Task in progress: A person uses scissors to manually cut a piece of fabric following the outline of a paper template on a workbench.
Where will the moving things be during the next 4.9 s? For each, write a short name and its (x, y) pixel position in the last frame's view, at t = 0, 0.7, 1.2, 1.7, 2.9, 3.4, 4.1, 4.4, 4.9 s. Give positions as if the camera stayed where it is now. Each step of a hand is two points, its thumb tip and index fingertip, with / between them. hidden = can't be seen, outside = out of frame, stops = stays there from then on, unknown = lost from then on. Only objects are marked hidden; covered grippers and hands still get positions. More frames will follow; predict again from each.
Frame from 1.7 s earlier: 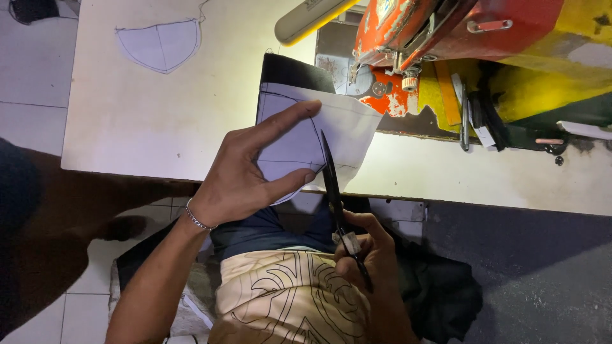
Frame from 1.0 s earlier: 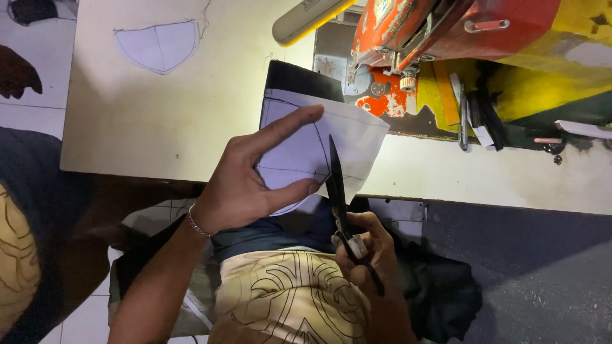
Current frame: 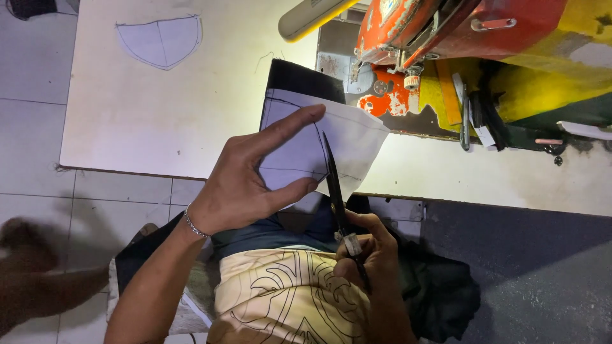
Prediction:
white template on black fabric, with crossed lines: (293, 155) (306, 161) (303, 162) (296, 164) (288, 177) (280, 185) (285, 197) (279, 201) (277, 203)
left hand: (312, 181)/(316, 109) (316, 162)/(317, 132) (311, 166)/(311, 133) (305, 167)/(306, 135) (299, 186)/(308, 147) (293, 195)/(304, 157) (293, 210)/(312, 168) (286, 214)/(308, 172) (283, 217)/(308, 176)
right hand: (326, 265)/(343, 214) (338, 261)/(348, 208) (333, 265)/(345, 211) (327, 264)/(345, 214) (338, 273)/(346, 214) (336, 272)/(346, 216) (343, 280)/(348, 219) stops

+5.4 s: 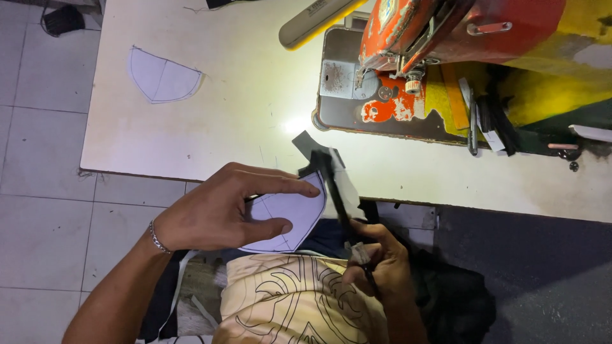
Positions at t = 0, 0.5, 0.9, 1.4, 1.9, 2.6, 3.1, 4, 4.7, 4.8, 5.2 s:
large black tailor's scissors: (344, 218) (380, 192) (466, 195) (434, 185) (447, 233) (420, 263) (395, 250) (328, 216) (317, 209) (318, 207) (330, 229)
white template on black fabric, with crossed lines: (285, 215) (310, 227) (387, 190) (353, 142) stops
white shield-shaped fabric piece: (163, 76) (163, 76) (163, 76) (262, 147) outside outside outside outside outside hidden hidden
white template on black fabric, with arch outline: outside outside outside outside outside outside (202, 80) (207, 131) (237, 155) (237, 155) (251, 162)
left hand: (289, 226)/(317, 193) (295, 218)/(307, 212) (315, 186)/(321, 152) (277, 191)/(282, 165) (593, 274)/outside (329, 104)/(329, 85) (276, 137)/(248, 101) (281, 193)/(259, 127) (270, 264)/(280, 223) (282, 255)/(291, 219) (270, 175)/(277, 141)
right hand: (339, 280)/(350, 227) (348, 232)/(379, 192) (419, 218)/(455, 196) (402, 200)/(433, 184) (426, 252)/(451, 239) (404, 288)/(431, 267) unknown

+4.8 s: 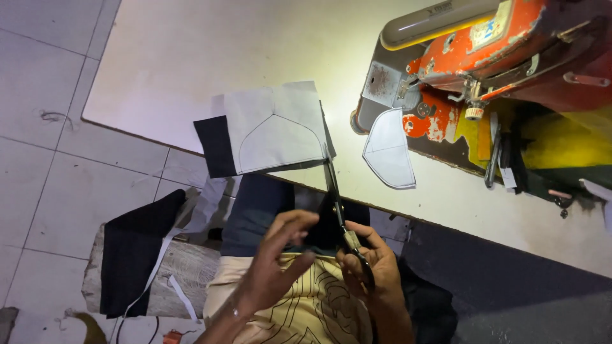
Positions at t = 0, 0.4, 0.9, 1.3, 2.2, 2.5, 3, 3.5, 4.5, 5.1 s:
large black tailor's scissors: (338, 208) (353, 234) (344, 223) (342, 222) (344, 222) (346, 225) (350, 220) (359, 214) stops
white template on black fabric, with arch outline: (277, 140) (291, 151) (279, 143) (278, 135) (278, 135) (280, 135) (295, 152) (302, 158) (301, 152) (301, 152)
left hand: (313, 256)/(318, 217) (322, 171)/(320, 133) (328, 160)/(319, 131) (330, 151)/(319, 121) (334, 152)/(319, 119) (338, 155)/(321, 120) (352, 174)/(339, 138) (355, 185)/(342, 146) (355, 184)/(341, 140) (354, 186)/(342, 140)
right hand: (347, 257)/(345, 226) (379, 287)/(359, 249) (349, 285)/(348, 240) (341, 282)/(346, 239) (342, 281)/(349, 241) (347, 286)/(349, 243) (338, 282)/(346, 234) (349, 278)/(356, 222) (348, 278)/(355, 226) (353, 281)/(355, 228)

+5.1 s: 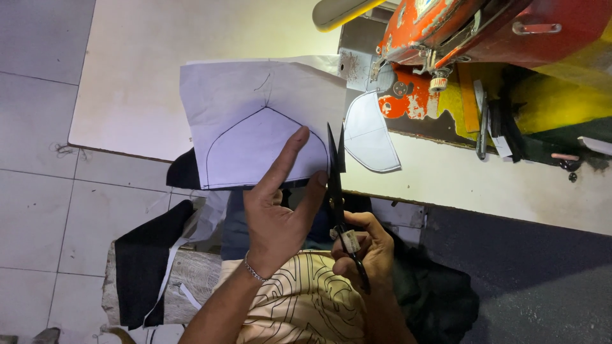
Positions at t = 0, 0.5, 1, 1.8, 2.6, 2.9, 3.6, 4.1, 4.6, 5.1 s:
white template on black fabric, with arch outline: (266, 148) (266, 144) (275, 141) (287, 148) (285, 143) (284, 143) (286, 138) (288, 145) (288, 146) (292, 151)
left hand: (321, 176)/(300, 131) (318, 177)/(302, 133) (323, 166)/(305, 128) (330, 176)/(314, 135) (324, 179)/(311, 127) (323, 178)/(311, 128) (325, 175)/(314, 123) (329, 162)/(312, 117) (327, 163)/(308, 118) (331, 170)/(315, 123)
right hand: (338, 270)/(341, 218) (335, 271)/(343, 221) (341, 271)/(344, 222) (352, 276)/(350, 216) (348, 276)/(350, 219) (345, 275)/(349, 219) (339, 272)/(349, 218) (331, 266)/(345, 212) stops

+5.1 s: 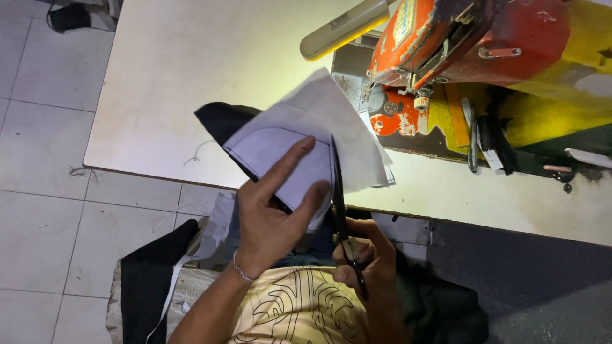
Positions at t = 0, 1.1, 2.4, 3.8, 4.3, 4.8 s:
large black tailor's scissors: (340, 212) (330, 225) (340, 214) (340, 215) (348, 213) (347, 213)
white template on black fabric, with arch outline: (287, 166) (268, 133) (292, 153) (293, 154) (305, 157) (307, 166)
left hand: (323, 183)/(307, 141) (305, 163)/(292, 102) (317, 185)/(316, 124) (321, 187)/(314, 118) (326, 186)/(320, 140) (326, 195)/(323, 152)
right hand: (329, 276)/(343, 223) (345, 293)/(337, 235) (341, 284)/(345, 223) (332, 283)/(346, 229) (339, 279)/(352, 223) (336, 274)/(350, 228)

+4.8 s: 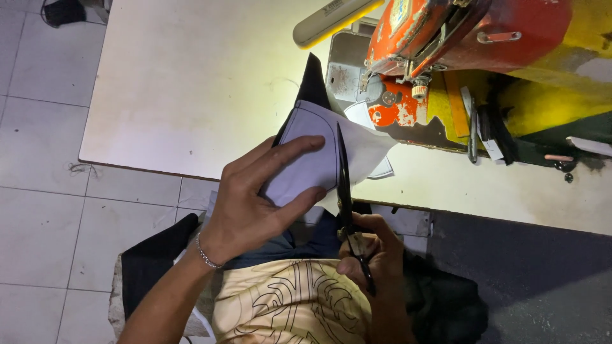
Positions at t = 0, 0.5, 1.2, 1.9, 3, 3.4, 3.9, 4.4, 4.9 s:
large black tailor's scissors: (345, 205) (342, 206) (352, 208) (347, 205) (342, 215) (337, 218) (339, 218) (327, 133) (319, 110)
white template on black fabric, with arch outline: (302, 158) (295, 160) (311, 181) (295, 184) (271, 202) (275, 213) (276, 217) (254, 209) (220, 105)
left hand: (322, 186)/(318, 142) (314, 191)/(311, 139) (325, 213)/(331, 163) (306, 217)/(316, 168) (273, 238)/(299, 185) (275, 250)/(306, 199) (271, 254)/(304, 203) (221, 243)/(251, 216) (247, 152)/(235, 115)
right hand: (334, 266)/(349, 220) (337, 274)/(347, 221) (355, 281)/(353, 213) (357, 280)/(352, 217) (343, 278)/(350, 225) (336, 282)/(341, 226) (336, 273)/(346, 224) (302, 192)/(334, 137) (283, 160)/(327, 115)

